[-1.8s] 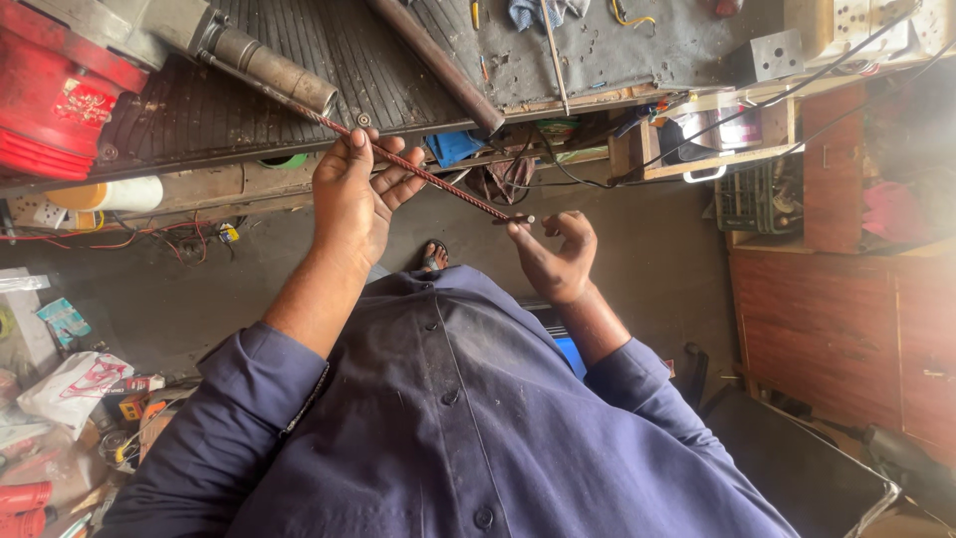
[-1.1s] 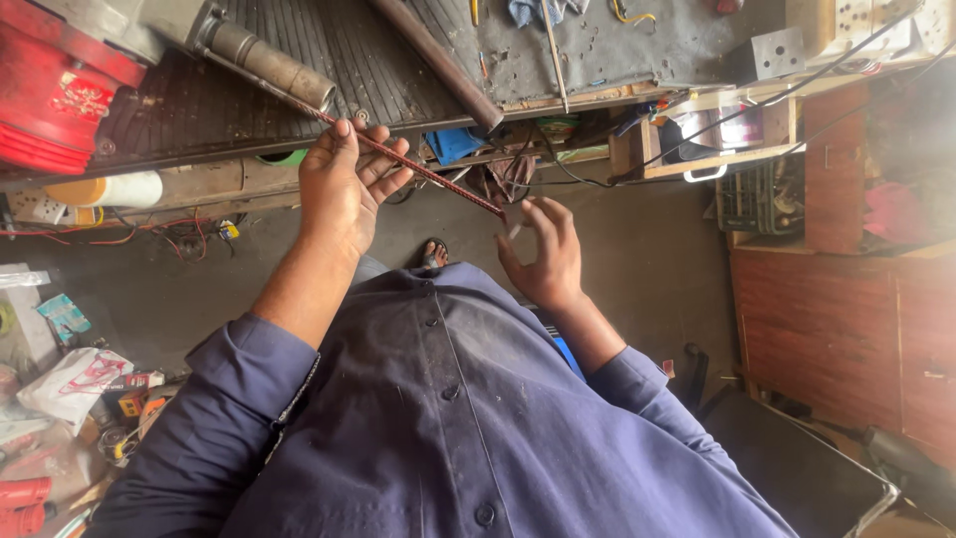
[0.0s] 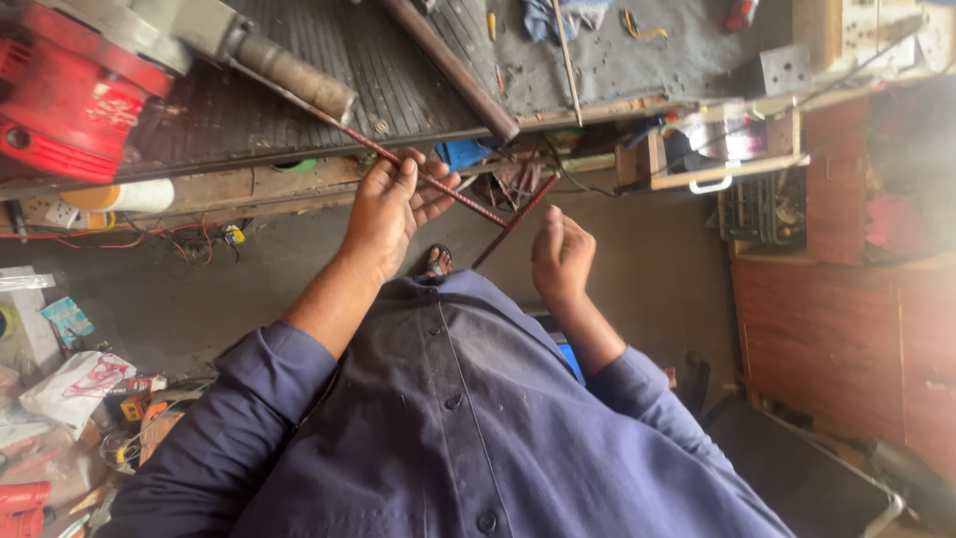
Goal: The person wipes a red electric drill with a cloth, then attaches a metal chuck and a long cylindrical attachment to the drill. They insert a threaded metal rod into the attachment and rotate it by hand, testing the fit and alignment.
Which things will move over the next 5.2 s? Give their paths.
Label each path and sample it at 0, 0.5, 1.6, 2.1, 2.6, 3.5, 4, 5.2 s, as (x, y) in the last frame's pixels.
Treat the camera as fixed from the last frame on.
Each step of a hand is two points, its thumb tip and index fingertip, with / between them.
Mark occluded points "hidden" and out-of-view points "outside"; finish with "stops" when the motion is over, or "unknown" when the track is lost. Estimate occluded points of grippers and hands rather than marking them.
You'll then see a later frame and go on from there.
red electric drill with grey metal head: (122, 60) (122, 60) (124, 21) (65, 4) (99, 35) (40, 40) (35, 19) (98, 25)
long red T-handle rod wrench: (394, 160) (401, 159) (416, 160) (414, 163) (405, 169) (406, 211) (414, 204) (444, 109)
left hand: (409, 161)/(422, 160) (407, 157)/(429, 155) (63, 34)/outside (56, 33)/outside (94, 138)/outside (95, 67)/outside (100, 50)/outside (132, 50)/outside
right hand: (551, 212)/(541, 245) (487, 245)/(520, 203) (536, 182)/(507, 222) (514, 188)/(502, 217) (509, 218)/(489, 246) (505, 264)/(516, 298) (516, 247)/(531, 275) (565, 104)/(588, 116)

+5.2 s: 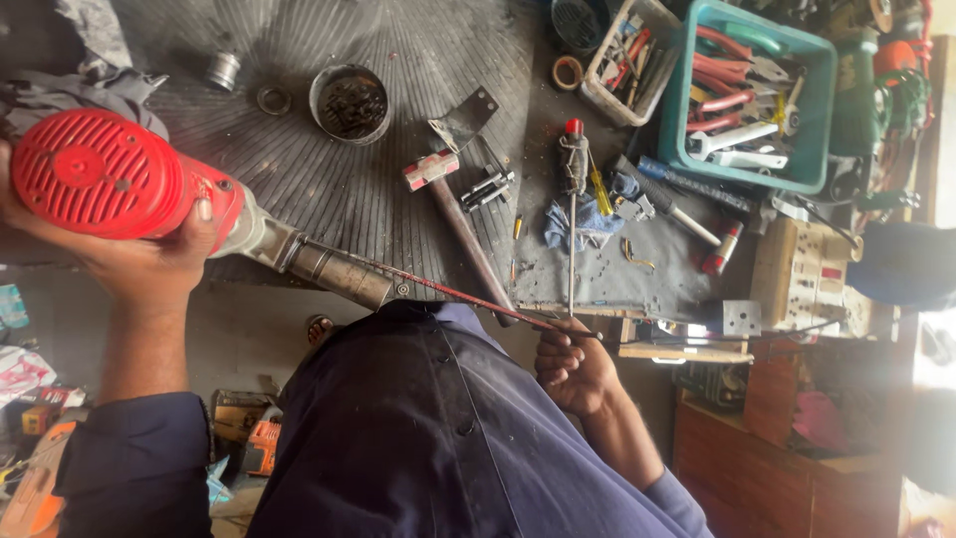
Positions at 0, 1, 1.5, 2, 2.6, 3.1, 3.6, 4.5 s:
red electric drill with grey metal head: (187, 202) (177, 198) (158, 184) (185, 190) (192, 236) stops
long red T-handle rod wrench: (456, 294) (458, 287) (414, 314) (499, 306) (498, 325) (506, 318) (508, 276) (395, 318)
small dark bolt: hidden hidden hidden hidden hidden hidden (339, 98) (184, 313)
left hand: (206, 214)/(6, 192) (224, 219)/(105, 154) (195, 195)/(59, 87) (222, 182)/(141, 95) (336, 106)/(325, 121) (337, 127)/(332, 118) (337, 104)/(318, 105) (172, 318)/(169, 303)
right hand: (558, 320)/(573, 343) (620, 322)/(558, 325) (530, 338)/(510, 349) (601, 391)/(565, 399) (595, 407)/(562, 407) (612, 386)/(578, 392) (644, 325)/(611, 338) (548, 329)/(524, 351)

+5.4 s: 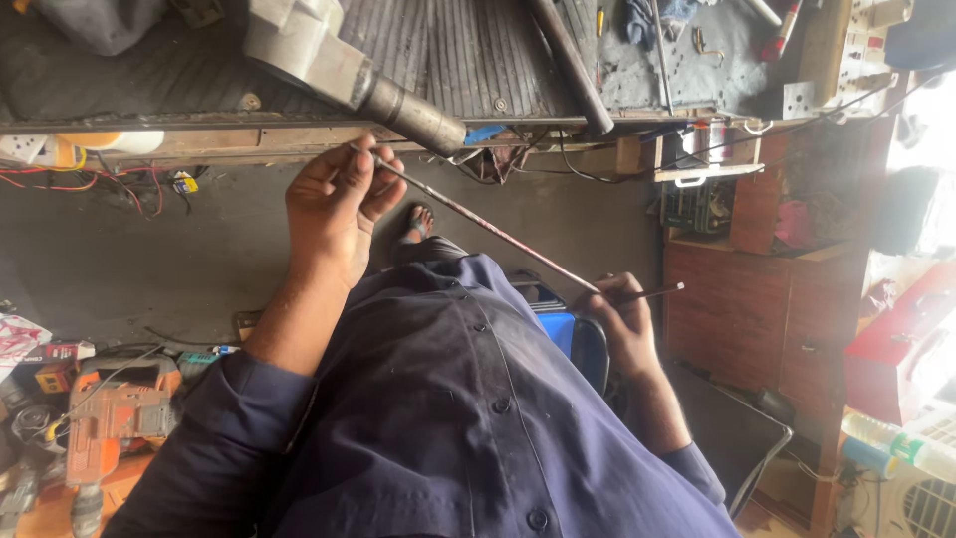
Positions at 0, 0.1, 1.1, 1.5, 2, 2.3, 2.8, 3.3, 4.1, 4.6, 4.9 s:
long red T-handle rod wrench: (493, 229) (490, 224) (508, 176) (511, 178) (510, 176) (507, 176) (497, 179) (467, 193) (487, 191) stops
small dark bolt: (358, 148) (361, 135) (375, 115) (370, 110) (368, 107) (369, 108) (372, 110) hidden hidden hidden hidden
left hand: (366, 156)/(372, 146) (365, 141)/(366, 144) (375, 120)/(369, 121) (372, 120)/(367, 119) (373, 123)/(370, 121) (367, 119)/(366, 118) (515, 192)/(526, 179) (491, 193)/(500, 202) (484, 181)/(496, 188) (501, 189)/(509, 190) (502, 192)/(509, 193)
right hand: (593, 296)/(595, 292) (584, 298)/(584, 290) (597, 230)/(592, 205) (601, 238)/(597, 210) (603, 236)/(599, 209) (598, 236)/(596, 211) (598, 228)/(586, 217) (576, 236)/(564, 261) (574, 244)/(603, 221) (584, 239)/(580, 241) (586, 247)/(620, 226)

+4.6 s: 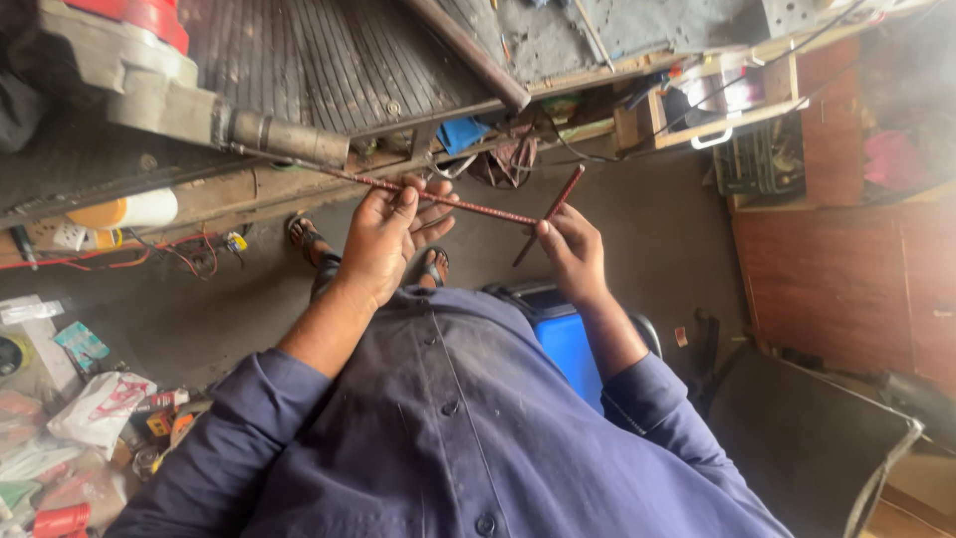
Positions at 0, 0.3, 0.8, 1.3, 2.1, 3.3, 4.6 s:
left hand: (409, 190)/(420, 190) (413, 194)/(422, 193) (403, 188)/(416, 187) (399, 183)/(409, 186) (392, 185)/(406, 187) (391, 184)/(405, 189) (384, 182)/(398, 189)
right hand: (539, 226)/(537, 229) (540, 235)/(567, 204) (538, 228)/(543, 218) (534, 229)/(550, 201) (522, 230)/(523, 210) (538, 220)/(536, 236) (522, 237)/(543, 211)

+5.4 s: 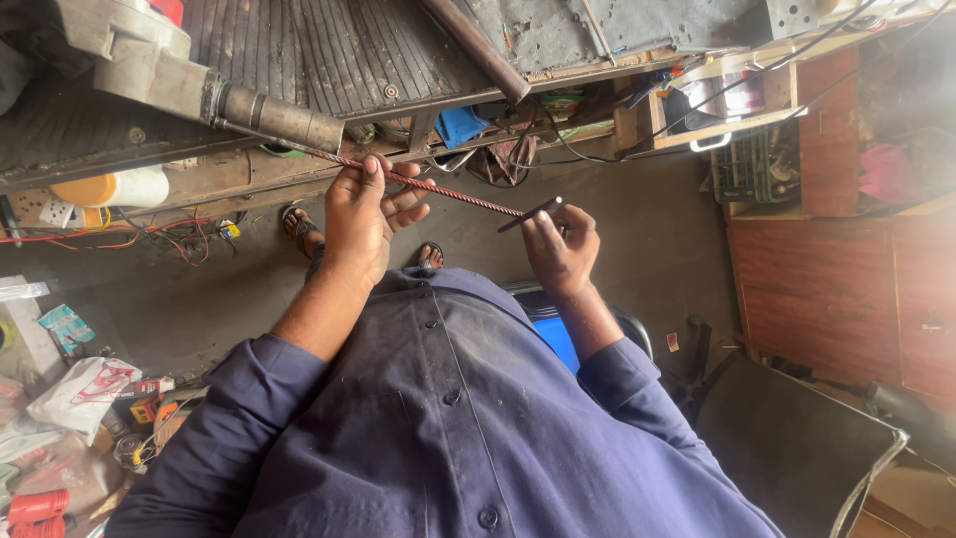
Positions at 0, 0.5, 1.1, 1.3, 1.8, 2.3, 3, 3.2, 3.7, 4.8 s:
long red T-handle rod wrench: (393, 175) (390, 175) (393, 181) (393, 179) (394, 179) (390, 183) (391, 191) (386, 191) (416, 197) (394, 217)
left hand: (372, 157)/(389, 171) (364, 155)/(382, 168) (356, 151)/(376, 165) (355, 151)/(375, 162) (406, 175)/(420, 181) (399, 176)/(418, 182) (253, 144)/(240, 138) (197, 153)/(178, 121) (443, 209)/(439, 209) (167, 22)/outside
right hand: (526, 219)/(541, 210) (526, 226)/(540, 221) (517, 228)/(537, 197) (507, 223)/(517, 198) (520, 218)/(522, 230) (527, 207)/(506, 232) (501, 246)/(502, 224) (514, 225)/(494, 251) (536, 245)/(554, 214) (465, 264)/(484, 273)

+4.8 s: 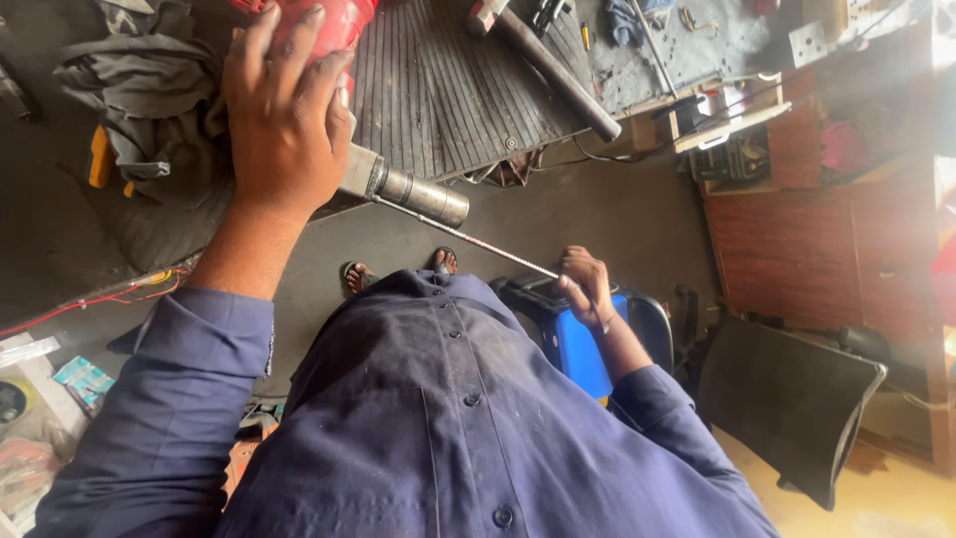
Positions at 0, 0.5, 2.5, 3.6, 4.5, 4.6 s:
long red T-handle rod wrench: (481, 244) (481, 246) (570, 164) (570, 184) (566, 206) (562, 206)
small dark bolt: hidden hidden hidden (467, 197) (449, 173) (448, 172)
right hand: (559, 281)/(565, 285) (551, 267)/(558, 311) (666, 187)/(651, 210) (646, 178)/(642, 199) (641, 234)/(624, 236) (636, 236)/(618, 238)

